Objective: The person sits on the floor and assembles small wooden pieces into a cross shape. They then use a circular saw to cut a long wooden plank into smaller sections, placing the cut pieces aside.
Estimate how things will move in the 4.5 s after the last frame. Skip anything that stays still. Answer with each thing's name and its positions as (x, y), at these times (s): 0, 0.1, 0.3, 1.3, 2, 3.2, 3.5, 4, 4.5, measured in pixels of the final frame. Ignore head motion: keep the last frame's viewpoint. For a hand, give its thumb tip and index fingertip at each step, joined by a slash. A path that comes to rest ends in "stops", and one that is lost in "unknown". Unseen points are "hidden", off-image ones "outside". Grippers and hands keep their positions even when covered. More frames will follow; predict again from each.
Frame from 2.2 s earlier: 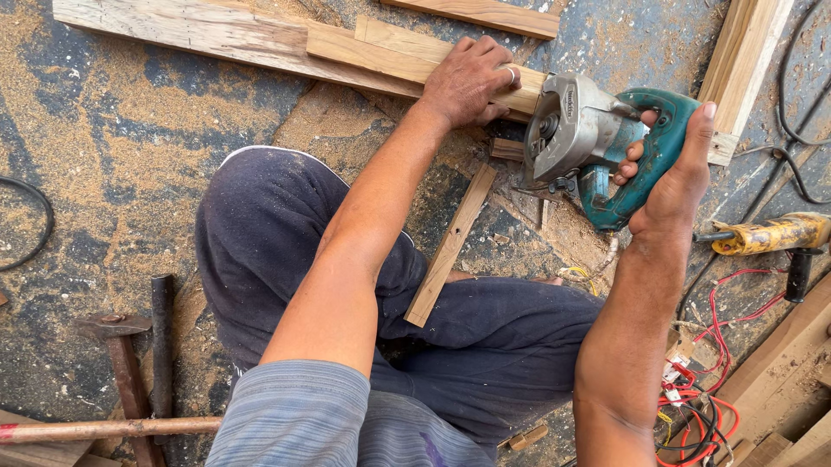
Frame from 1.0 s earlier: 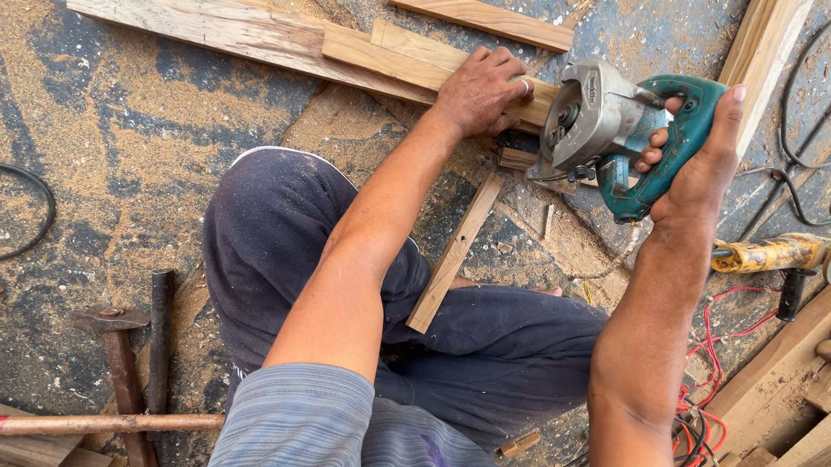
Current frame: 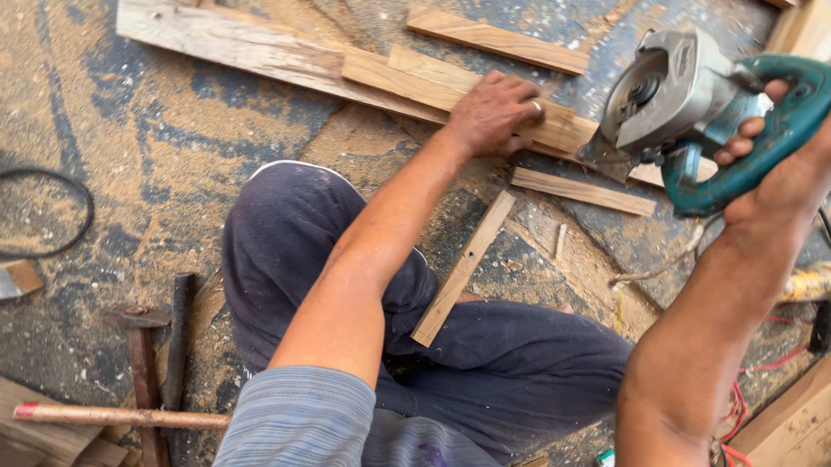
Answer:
teal and silver circular saw: (708, 119) (709, 159) (708, 220) (728, 259) (724, 255) (719, 248) (715, 245) (709, 239) (686, 228)
plain light wooden strip: (480, 86) (477, 85) (478, 84) (560, 31) (485, 65) (475, 92) (472, 95) (471, 91) (468, 89)
left hand: (529, 140)/(535, 115) (532, 141)/(530, 110) (532, 143)/(530, 108) outside (436, 17)/outside (432, 84)/(420, 59) (454, 108)/(446, 70) (496, 152)/(529, 104) (500, 150)/(522, 110)
right hand: outside/(773, 110) outside/(780, 165) (810, 237)/(774, 232) (805, 269)/(780, 266) (803, 267)/(775, 262) (799, 256)/(768, 252) (796, 252)/(764, 246) (783, 240)/(757, 236) (756, 218)/(730, 212)

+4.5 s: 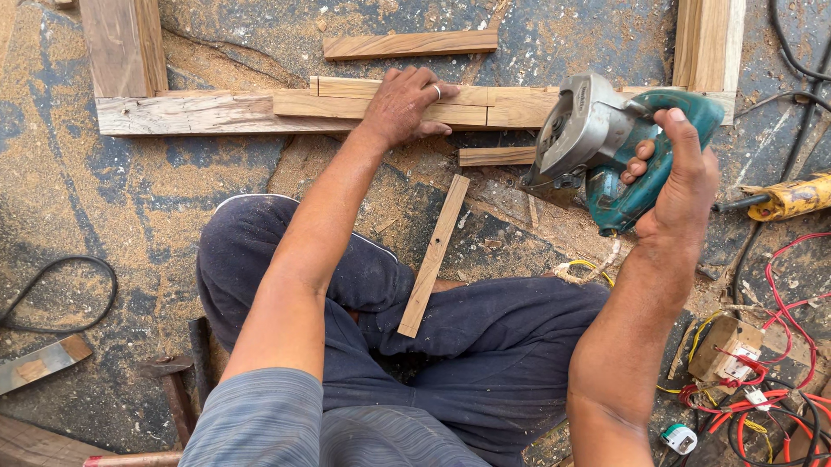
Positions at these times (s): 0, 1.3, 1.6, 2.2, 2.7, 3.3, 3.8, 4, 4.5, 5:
teal and silver circular saw: (621, 147) (540, 129) (539, 114) (543, 105) (547, 101) (546, 95) (556, 59) (566, 16) (699, 163) (726, 215)
left hand: (447, 135)/(455, 93) (456, 123)/(456, 97) (457, 126)/(459, 96) (458, 126)/(461, 95) (458, 127)/(461, 96) (458, 128)/(462, 97) (458, 131)/(461, 98) (456, 132)/(458, 98) (454, 139)/(450, 111) (459, 101)/(443, 87)
right hand: (678, 112)/(663, 117) (624, 69)/(574, 94) (622, 49)/(576, 82) (623, 33)/(581, 73) (623, 23)/(581, 62) (625, 12)/(581, 53) outside/(595, 2) outside (820, 155)/(788, 169) outside/(817, 236)

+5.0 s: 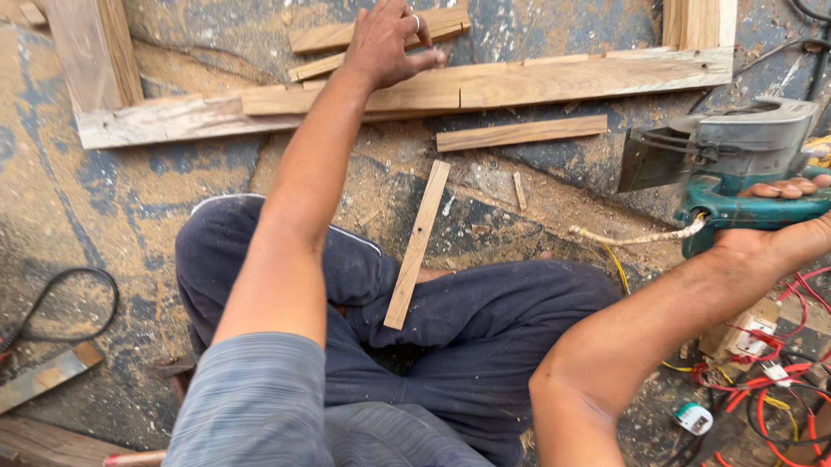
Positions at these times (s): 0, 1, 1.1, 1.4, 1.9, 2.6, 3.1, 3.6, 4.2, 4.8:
teal and silver circular saw: (730, 169) (722, 170) (721, 165) (719, 153) (720, 141) (597, 109) (529, 123) (518, 106) (520, 89) (521, 74)
wooden strip with a dark hole: (417, 244) (394, 80) (375, 64) (377, 66) (382, 58) (373, 59) stops
left hand: (440, 58)/(422, 43) (429, 92)/(414, 53) (415, 77)/(410, 36) (409, 80)/(409, 43) (420, 106)/(407, 42) (426, 106)/(398, 43) (430, 103)/(398, 45) (432, 101)/(400, 40) stops
right hand: outside/(826, 187) outside/(812, 185) outside/(811, 185) outside/(813, 170) outside/(818, 150) (668, 69)/(646, 73) (621, 61)/(562, 87) (601, 36)/(553, 67) (605, 3)/(557, 44) outside/(558, 26)

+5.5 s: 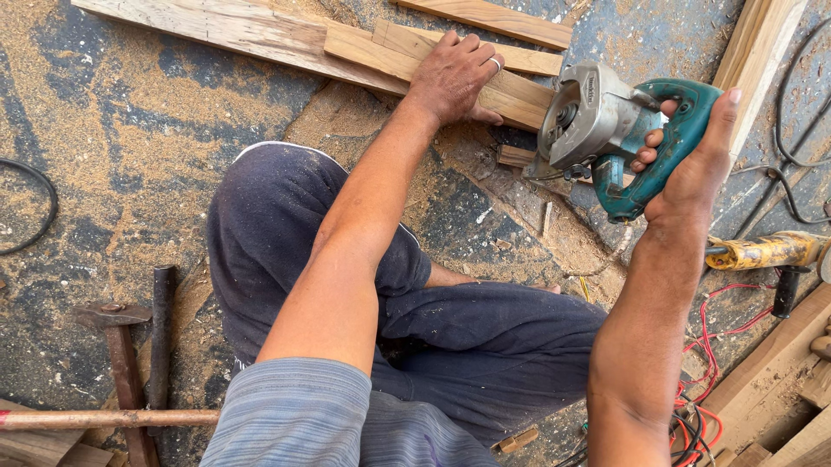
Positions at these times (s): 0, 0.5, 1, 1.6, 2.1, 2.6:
teal and silver circular saw: (621, 135) (633, 109) (691, 149) (689, 210) (685, 230) (682, 214)
wooden strip with a dark hole: (462, 65) (463, 66) (458, 61) (450, 64) (542, 0) (471, 27)
left hand: (496, 128)/(495, 61) (496, 129)/(493, 65) (492, 125)/(481, 60) (477, 86)/(483, 65) outside outside
right hand: (746, 96)/(668, 109) (762, 65)/(687, 75) (826, 171)/(752, 159) (768, 234)/(738, 233) (761, 249)/(735, 244) (751, 235)/(728, 229)

